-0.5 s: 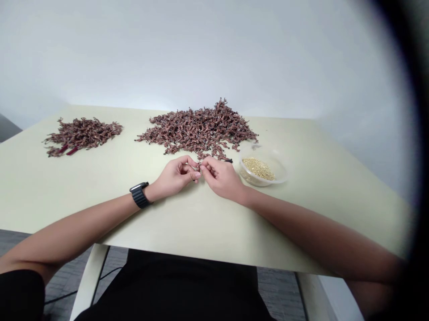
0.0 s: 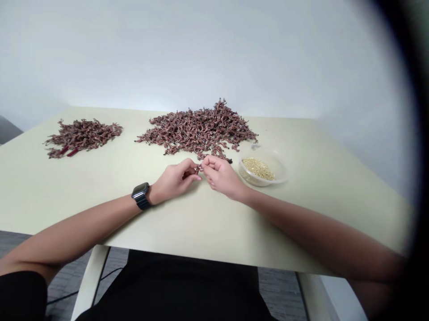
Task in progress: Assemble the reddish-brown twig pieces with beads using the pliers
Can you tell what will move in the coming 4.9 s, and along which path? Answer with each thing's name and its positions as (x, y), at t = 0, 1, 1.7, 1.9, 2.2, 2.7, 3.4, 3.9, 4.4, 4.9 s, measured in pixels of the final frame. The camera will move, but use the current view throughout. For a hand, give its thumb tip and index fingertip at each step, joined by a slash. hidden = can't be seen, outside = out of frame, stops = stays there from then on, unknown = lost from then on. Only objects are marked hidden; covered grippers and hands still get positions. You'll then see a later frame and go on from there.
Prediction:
right hand: (202, 168)/(206, 171) (203, 176)/(204, 179) (203, 170)/(208, 176) (202, 174)/(206, 180) (203, 176)/(206, 181) (202, 172)/(208, 176) (203, 176)/(208, 182) (203, 173)/(208, 178) (203, 171)/(206, 178) (204, 178)/(208, 182)

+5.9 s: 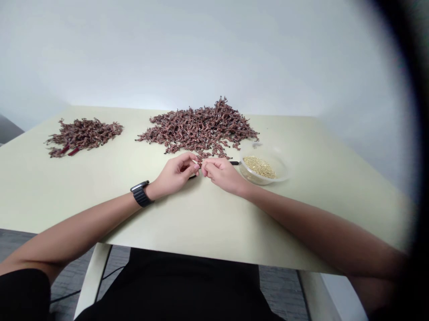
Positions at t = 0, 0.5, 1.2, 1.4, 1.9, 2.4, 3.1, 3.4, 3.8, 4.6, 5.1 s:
left hand: (200, 167)/(200, 164) (199, 167)/(198, 171) (199, 166)/(198, 178) (199, 166)/(199, 177) (201, 165)/(199, 176) (202, 167)/(199, 178) (199, 164)/(197, 176) stops
right hand: (207, 167)/(208, 176) (204, 169)/(208, 177) (204, 170)/(204, 177) (206, 171)/(206, 175) (206, 170)/(207, 171) (205, 172)/(207, 173) (201, 166)/(205, 175) (201, 170)/(204, 176) (201, 163)/(204, 165) stops

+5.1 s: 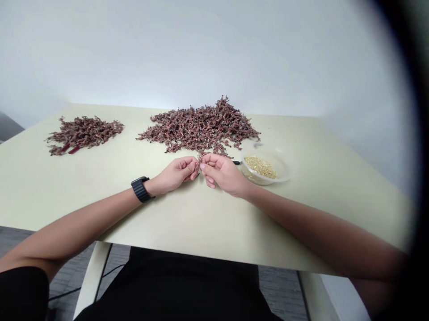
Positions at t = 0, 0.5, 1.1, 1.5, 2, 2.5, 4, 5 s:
left hand: (199, 162)/(194, 175) (198, 161)/(195, 175) (198, 164)/(194, 174) (198, 162)/(195, 176) (201, 167)/(196, 177) (202, 168)/(198, 177) (197, 161)/(195, 161) (198, 166)/(194, 171)
right hand: (201, 167)/(203, 167) (200, 167)/(202, 167) (198, 174)/(204, 176) (205, 168)/(204, 172) (204, 175)/(204, 179) (204, 175)/(207, 181) (202, 165)/(207, 160) (196, 174)/(195, 159)

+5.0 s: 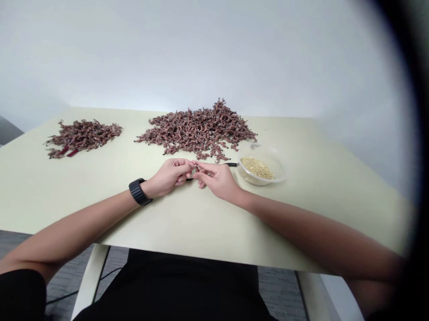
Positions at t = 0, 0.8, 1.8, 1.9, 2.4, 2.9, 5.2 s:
left hand: (196, 168)/(192, 173) (195, 172)/(193, 174) (197, 168)/(193, 174) (197, 169)/(193, 175) (197, 168)/(194, 173) (195, 171)/(195, 171) (140, 130)/(141, 127)
right hand: (194, 176)/(193, 161) (193, 177)/(189, 171) (193, 175)/(191, 175) (194, 175)/(191, 174) (194, 174)/(196, 183) (195, 173)/(197, 182) (196, 170)/(189, 169)

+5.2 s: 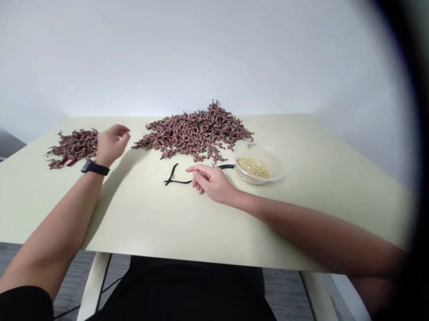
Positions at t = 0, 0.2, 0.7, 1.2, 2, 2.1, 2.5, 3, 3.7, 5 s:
reddish-brown twig piece: hidden hidden (168, 154) (166, 154) (164, 152) (164, 153) (174, 162) (183, 173) (187, 183) (184, 188)
small gold bead: hidden hidden hidden hidden hidden (245, 157) (249, 159) (246, 158) (196, 186) (196, 189)
left hand: (138, 136)/(138, 133) (168, 152)/(166, 147) (169, 155)/(172, 151) (166, 151)/(168, 150) (163, 148)/(166, 145) (164, 148)/(167, 145) (176, 155)/(181, 158) (189, 174)/(189, 174) (190, 186)/(191, 189) (192, 190)/(197, 191)
right hand: (194, 173)/(187, 172) (194, 176)/(186, 177) (206, 163)/(208, 170) (253, 163)/(253, 165) (255, 159)/(252, 160) (254, 159)/(251, 161) (253, 159)/(252, 162) (249, 157)/(249, 159) (193, 186)/(198, 191) (195, 188)/(201, 192)

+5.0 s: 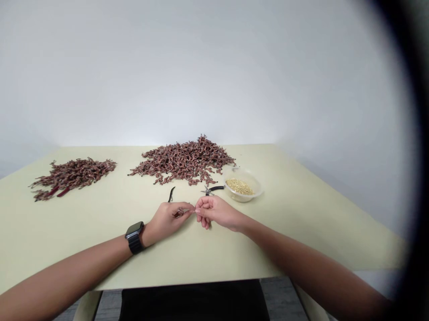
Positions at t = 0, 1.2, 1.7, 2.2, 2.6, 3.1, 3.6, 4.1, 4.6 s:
reddish-brown twig piece: (184, 211) (191, 201) (192, 202) (192, 203) (193, 203) (193, 208) (195, 210) stops
small gold bead: (195, 210) (195, 202) (195, 202) (195, 203) (195, 203) (194, 208) (197, 209) stops
left hand: (192, 212)/(195, 213) (192, 206)/(193, 214) (195, 208)/(193, 215) (195, 210)/(192, 213) (194, 210)/(192, 216) (194, 211)/(192, 222) (194, 210)/(192, 225) (193, 208)/(195, 213) (195, 214)/(194, 216)
right hand: (194, 210)/(199, 213) (198, 205)/(198, 207) (198, 205)/(199, 207) (198, 206)/(198, 208) (195, 204)/(198, 202) (196, 209)/(193, 203) (199, 209)/(195, 206) (199, 208)/(198, 208) (200, 210)/(197, 210)

